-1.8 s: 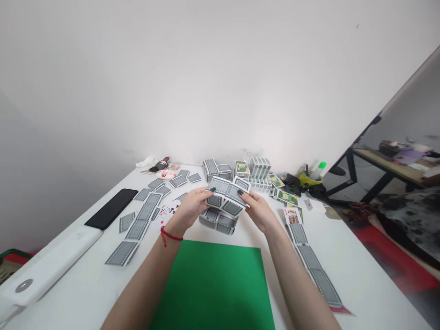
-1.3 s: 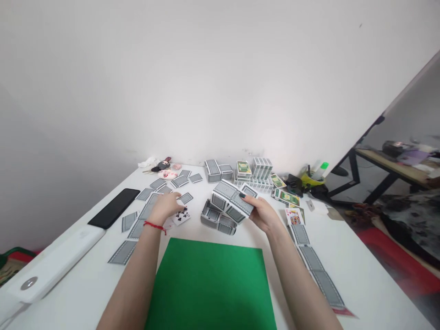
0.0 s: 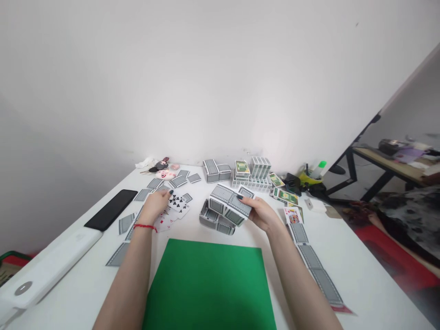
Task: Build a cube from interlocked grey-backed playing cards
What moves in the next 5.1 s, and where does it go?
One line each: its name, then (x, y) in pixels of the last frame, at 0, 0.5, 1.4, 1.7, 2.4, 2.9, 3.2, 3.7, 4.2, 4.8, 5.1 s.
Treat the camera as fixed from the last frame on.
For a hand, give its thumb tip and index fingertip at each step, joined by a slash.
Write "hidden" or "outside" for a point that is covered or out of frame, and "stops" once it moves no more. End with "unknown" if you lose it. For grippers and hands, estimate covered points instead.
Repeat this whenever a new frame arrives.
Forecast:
interlocked grey card lid section: (231, 204) (232, 203) (246, 208) (250, 208) (251, 208) (255, 218) (258, 216) (254, 217) (256, 216) (254, 210) (251, 207)
single grey-backed playing card: (177, 203) (195, 190) (205, 194) (210, 203) (212, 202) (210, 204) (214, 211) (212, 205) stops
left hand: (171, 193)/(171, 201) (188, 183)/(187, 183) (207, 199)/(210, 194) (213, 206)/(215, 194) (216, 200)/(215, 190) (213, 202)/(212, 191) (217, 210)/(218, 197) (214, 203)/(214, 192) (214, 201)/(214, 191) (215, 200)/(216, 190) (215, 200)/(218, 193)
right hand: (239, 199)/(238, 199) (241, 199)/(239, 199) (254, 199)/(252, 202) (258, 200)/(254, 203) (257, 202)/(251, 204) (271, 216)/(258, 210) (273, 214)/(262, 210) (269, 212)/(261, 211) (267, 212)/(260, 209) (264, 206)/(260, 205) (262, 202)/(256, 199)

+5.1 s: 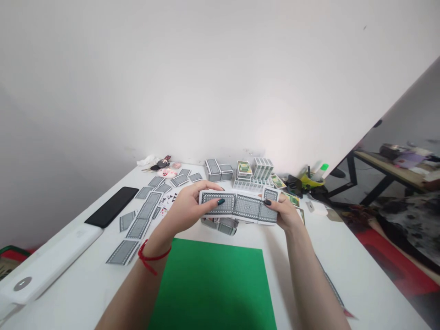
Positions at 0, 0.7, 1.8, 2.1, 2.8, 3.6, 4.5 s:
interlocked grey card lid section: (254, 208) (242, 206) (237, 205) (236, 206) (235, 204) (231, 197) (237, 205)
left hand: (219, 200)/(221, 193) (216, 191)/(216, 192) (220, 192)/(217, 192) (221, 193)/(219, 193) (224, 202)/(223, 194) (228, 199)/(228, 181) (231, 202)/(236, 201)
right hand: (265, 203)/(259, 200) (257, 201)/(253, 199) (249, 200)/(246, 199) (248, 200)/(246, 201) (249, 199)/(244, 199) (239, 202)/(232, 201) (244, 202)/(234, 198)

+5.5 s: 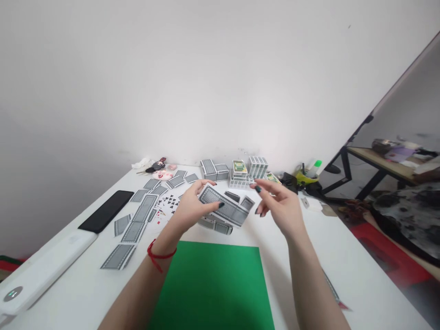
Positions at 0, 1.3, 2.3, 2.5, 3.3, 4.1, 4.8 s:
interlocked grey card lid section: (227, 206) (221, 204) (226, 206) (232, 203) (241, 207) (237, 206) (235, 207)
open grey card cube base: (217, 225) (217, 225) (217, 225) (216, 219) (220, 221) (225, 222) (226, 222)
left hand: (220, 204)/(215, 187) (206, 197)/(201, 184) (208, 211)/(211, 189) (213, 232)/(216, 197) (223, 217)/(225, 198) (217, 214)/(221, 196) (217, 215)/(225, 200)
right hand: (258, 188)/(254, 182) (238, 196)/(246, 204) (240, 200)/(241, 201) (242, 199)/(241, 200) (249, 194)/(249, 197) (244, 193)/(245, 197) (243, 193)/(245, 200)

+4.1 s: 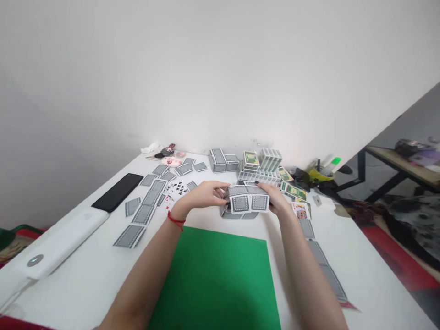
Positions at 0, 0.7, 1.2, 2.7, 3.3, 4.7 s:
left hand: (227, 204)/(232, 187) (227, 205)/(236, 190) (232, 214)/(239, 182) (230, 201)/(236, 185) (228, 200)/(235, 185) (226, 200)/(236, 187)
right hand: (255, 185)/(256, 190) (254, 185)/(255, 192) (253, 183)/(255, 191) (256, 201)/(255, 186) stops

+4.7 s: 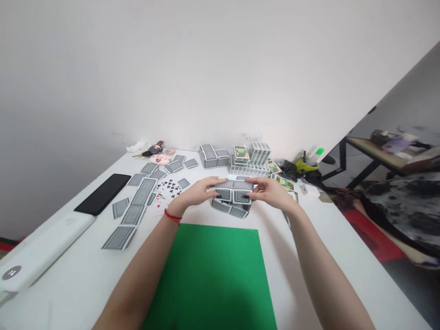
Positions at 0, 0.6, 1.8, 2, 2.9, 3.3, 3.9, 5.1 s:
open grey card cube base: (230, 208) (230, 208) (230, 208) (230, 208) (240, 209) (232, 207) stops
left hand: (218, 194)/(227, 181) (220, 199)/(229, 181) (220, 205)/(230, 185) (223, 206)/(229, 187) (230, 210)/(235, 194) (218, 201)/(223, 188) (230, 214)/(234, 197) (224, 215)/(232, 197)
right hand: (248, 196)/(246, 183) (248, 198)/(246, 184) (250, 202)/(248, 187) (249, 204)/(247, 190) (248, 205)/(245, 191) (241, 203)/(237, 190) (242, 197)/(238, 191) (240, 200)/(236, 194)

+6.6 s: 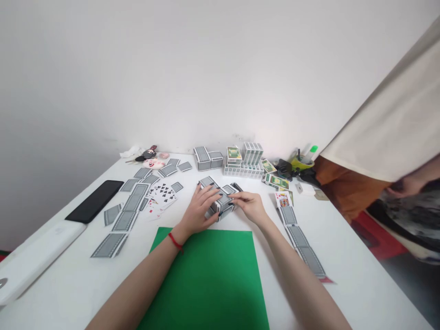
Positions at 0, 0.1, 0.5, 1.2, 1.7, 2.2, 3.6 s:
open grey card cube base: (221, 210) (221, 210) (221, 209) (221, 210) (222, 210) (219, 210) (212, 209)
left hand: (218, 212)/(222, 198) (218, 212)/(222, 198) (217, 213)/(223, 198) (215, 214)/(222, 199) (218, 218)/(222, 202) (215, 213)/(219, 203) (199, 184)/(200, 197)
right hand: (232, 200)/(228, 197) (232, 201)/(228, 197) (232, 202)/(228, 197) (232, 203)/(228, 199) (233, 203)/(227, 200) (226, 203)/(225, 200) (218, 214)/(211, 201)

